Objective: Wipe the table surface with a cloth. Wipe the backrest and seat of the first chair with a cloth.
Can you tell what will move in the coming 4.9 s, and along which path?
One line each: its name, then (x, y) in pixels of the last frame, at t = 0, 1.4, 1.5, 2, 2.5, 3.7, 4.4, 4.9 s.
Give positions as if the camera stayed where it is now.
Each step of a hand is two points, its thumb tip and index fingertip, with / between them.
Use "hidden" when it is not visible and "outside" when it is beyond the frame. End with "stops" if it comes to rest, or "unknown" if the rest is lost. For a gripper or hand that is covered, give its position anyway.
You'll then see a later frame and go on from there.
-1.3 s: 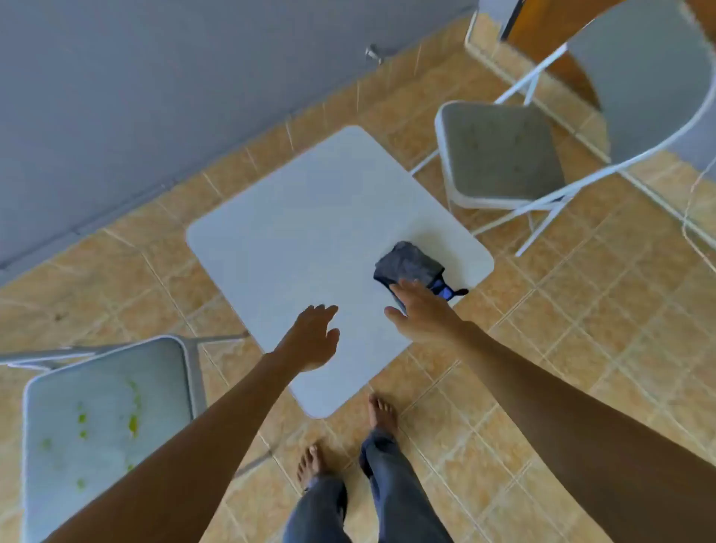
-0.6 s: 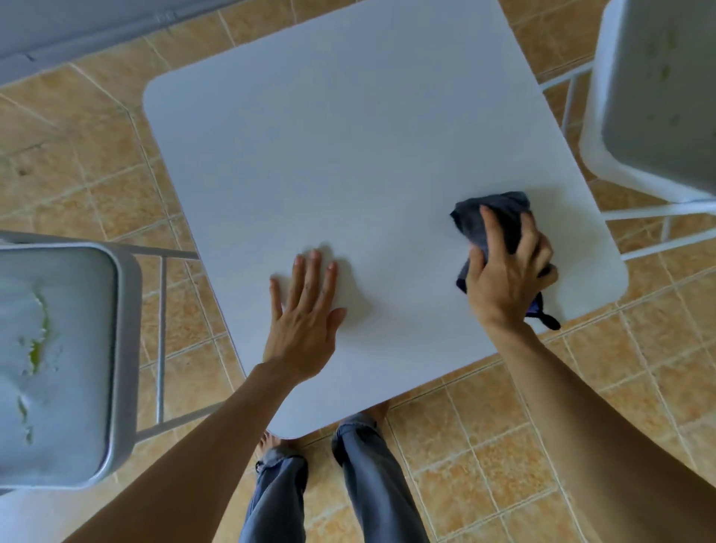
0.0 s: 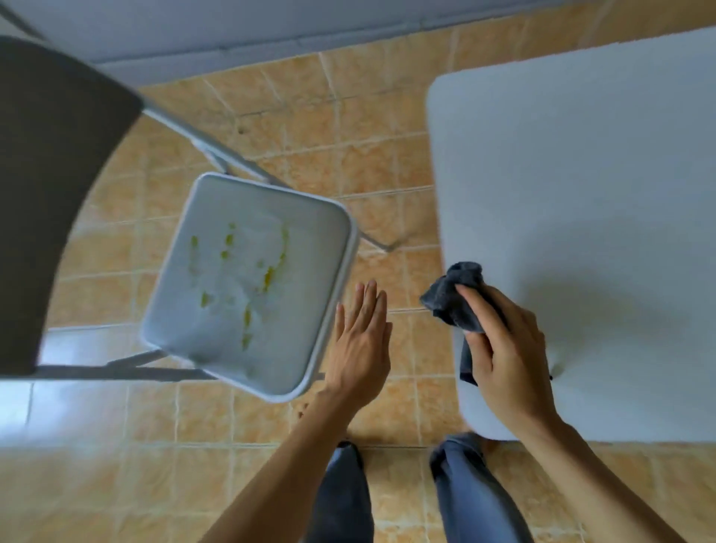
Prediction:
grey and blue cleaning cloth: (459, 302) outside outside outside (67, 41) (73, 201) (148, 320) (211, 350)
left hand: (385, 321)/(380, 287) outside outside outside outside outside outside (141, 385)/(135, 353)
right hand: (476, 330)/(465, 290) outside outside outside/(20, 62) (70, 58)/(82, 10) (75, 215)/(102, 174) (156, 324)/(139, 304) (239, 364)/(209, 350)

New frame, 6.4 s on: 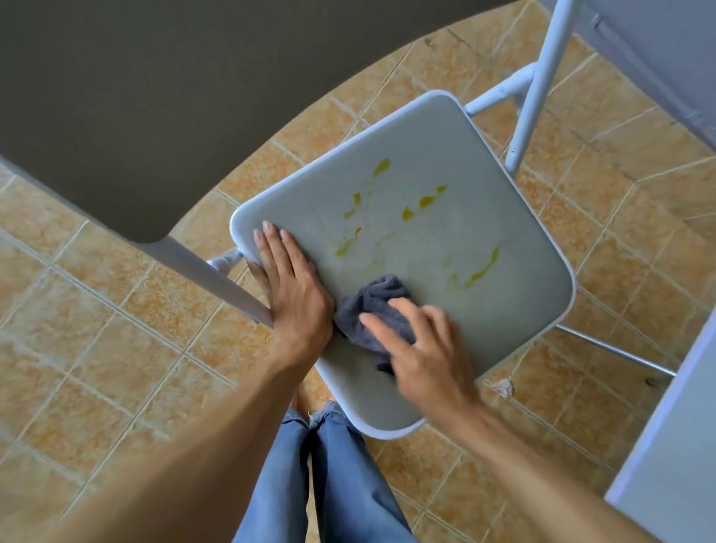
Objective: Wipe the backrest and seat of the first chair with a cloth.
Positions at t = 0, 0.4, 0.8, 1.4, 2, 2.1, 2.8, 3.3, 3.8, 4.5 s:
grey and blue cleaning cloth: (373, 313) (344, 264) (371, 184) (341, 156) (395, 195) (361, 155) (339, 158) (370, 162) (425, 126) (418, 140)
left hand: (299, 263)/(274, 231) (308, 267)/(273, 233) (305, 271)/(275, 233) (306, 272)/(275, 234) (295, 285)/(264, 232) (296, 286)/(263, 231) (299, 246)/(273, 210) (302, 250)/(275, 219) stops
right hand: (396, 342)/(370, 311) (367, 291)/(344, 251) (375, 216)/(366, 172) (326, 158)/(334, 122) (406, 214)/(391, 177) (358, 168)/(354, 128) (338, 167)/(329, 134) (370, 134)/(372, 118) (423, 108)/(430, 87) (415, 147)/(431, 106)

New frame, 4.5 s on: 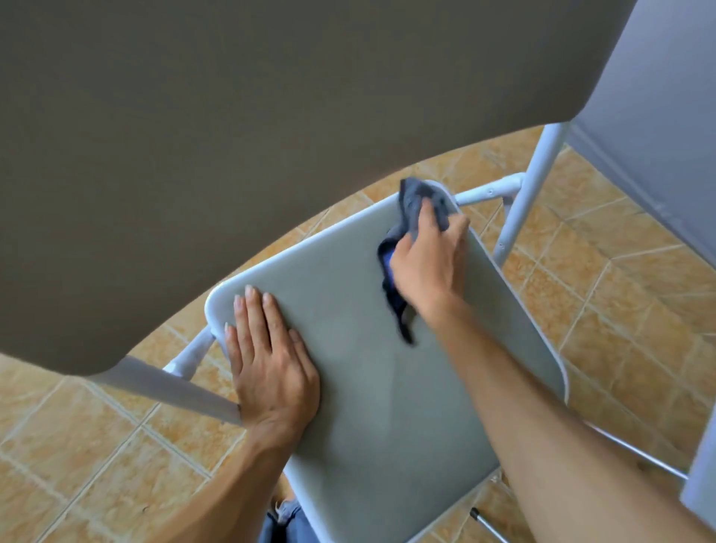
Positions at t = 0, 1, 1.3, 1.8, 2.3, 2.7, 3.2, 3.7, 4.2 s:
grey and blue cleaning cloth: (411, 230) (535, 362) (361, 468) (298, 532) (515, 432) (542, 391) (534, 398) (437, 468) (478, 355)
left hand: (283, 334)/(258, 299) (287, 331)/(260, 298) (288, 332)/(261, 298) (288, 332)/(259, 297) (288, 331)/(260, 297) (342, 359)/(332, 316) stops
right hand: (407, 237)/(424, 198) (529, 372)/(553, 340) (377, 519)/(354, 460) outside/(289, 531) (510, 451)/(522, 411) (558, 409)/(552, 364) (541, 424)/(538, 379) (455, 500)/(434, 454) (470, 358)/(492, 326)

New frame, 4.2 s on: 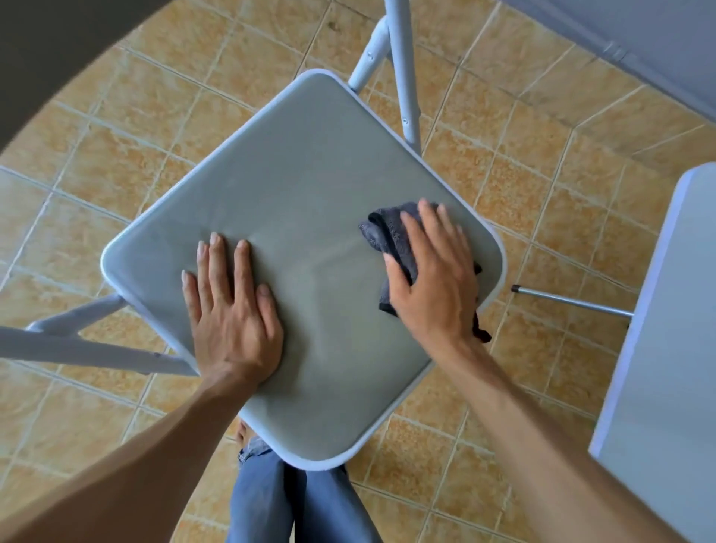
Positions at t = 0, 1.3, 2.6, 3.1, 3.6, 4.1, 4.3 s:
grey and blue cleaning cloth: (401, 246) (383, 166) (354, 167) (391, 270) (355, 381) (378, 398) (386, 371)
left hand: (257, 285)/(234, 246) (257, 286)/(232, 246) (255, 285)/(232, 245) (258, 286)/(233, 245) (256, 286)/(231, 245) (315, 323)/(295, 277) (314, 323)/(293, 276)
right hand: (391, 251)/(409, 212) (360, 178)/(379, 138) (343, 159)/(359, 121) (406, 303)/(387, 251) (364, 413)/(351, 367) (361, 419)/(390, 379) (387, 396)/(394, 355)

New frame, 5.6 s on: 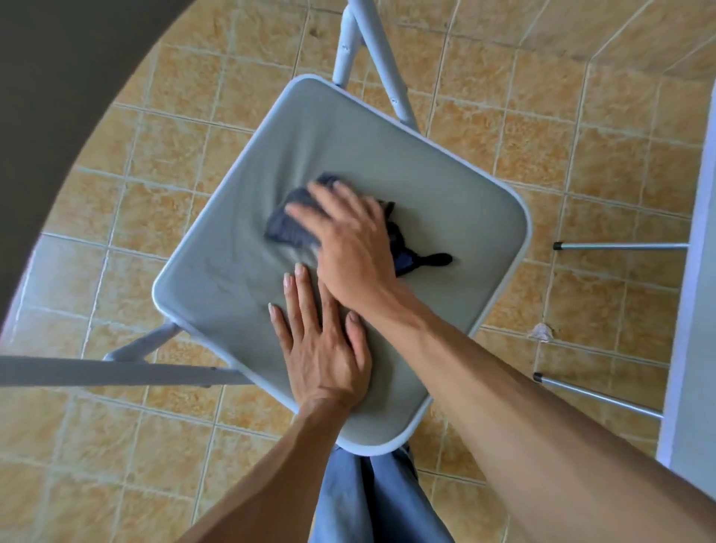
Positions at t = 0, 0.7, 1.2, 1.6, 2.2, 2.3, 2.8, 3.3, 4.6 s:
grey and blue cleaning cloth: (319, 218) (261, 231) (378, 154) (231, 268) (312, 275) (313, 349) (463, 216) (465, 287) (437, 387)
left hand: (348, 314)/(318, 274) (265, 319)/(228, 296) (258, 321)/(226, 296) (259, 322)/(227, 294) (263, 322)/(229, 297) (264, 323)/(230, 297) (310, 322)/(284, 285) (321, 323)/(292, 289) (376, 319)/(374, 278)
right hand: (316, 238)/(300, 205) (276, 254)/(247, 218) (376, 179)/(372, 133) (251, 288)/(211, 265) (321, 304)/(304, 256) (337, 382)/(305, 336) (460, 246)/(465, 196) (472, 316)/(470, 267) (422, 390)/(462, 367)

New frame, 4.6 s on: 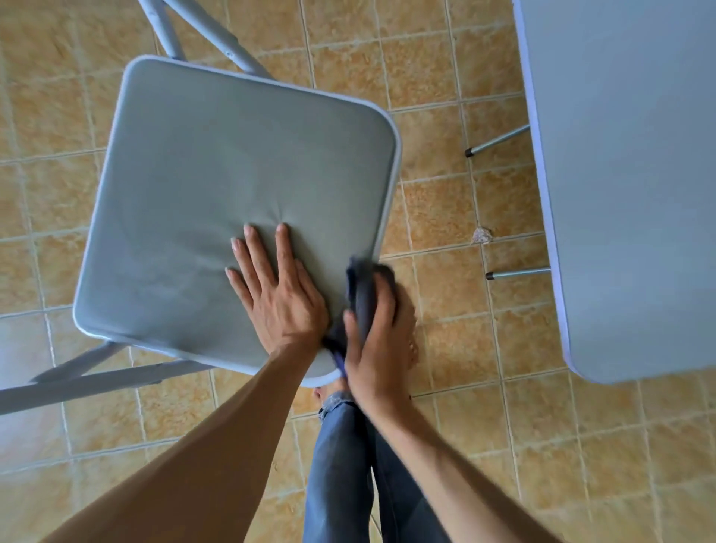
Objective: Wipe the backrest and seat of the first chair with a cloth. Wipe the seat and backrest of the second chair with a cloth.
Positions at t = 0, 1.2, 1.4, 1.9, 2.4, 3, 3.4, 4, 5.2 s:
grey and blue cleaning cloth: (362, 302) hidden hidden hidden hidden outside outside outside outside

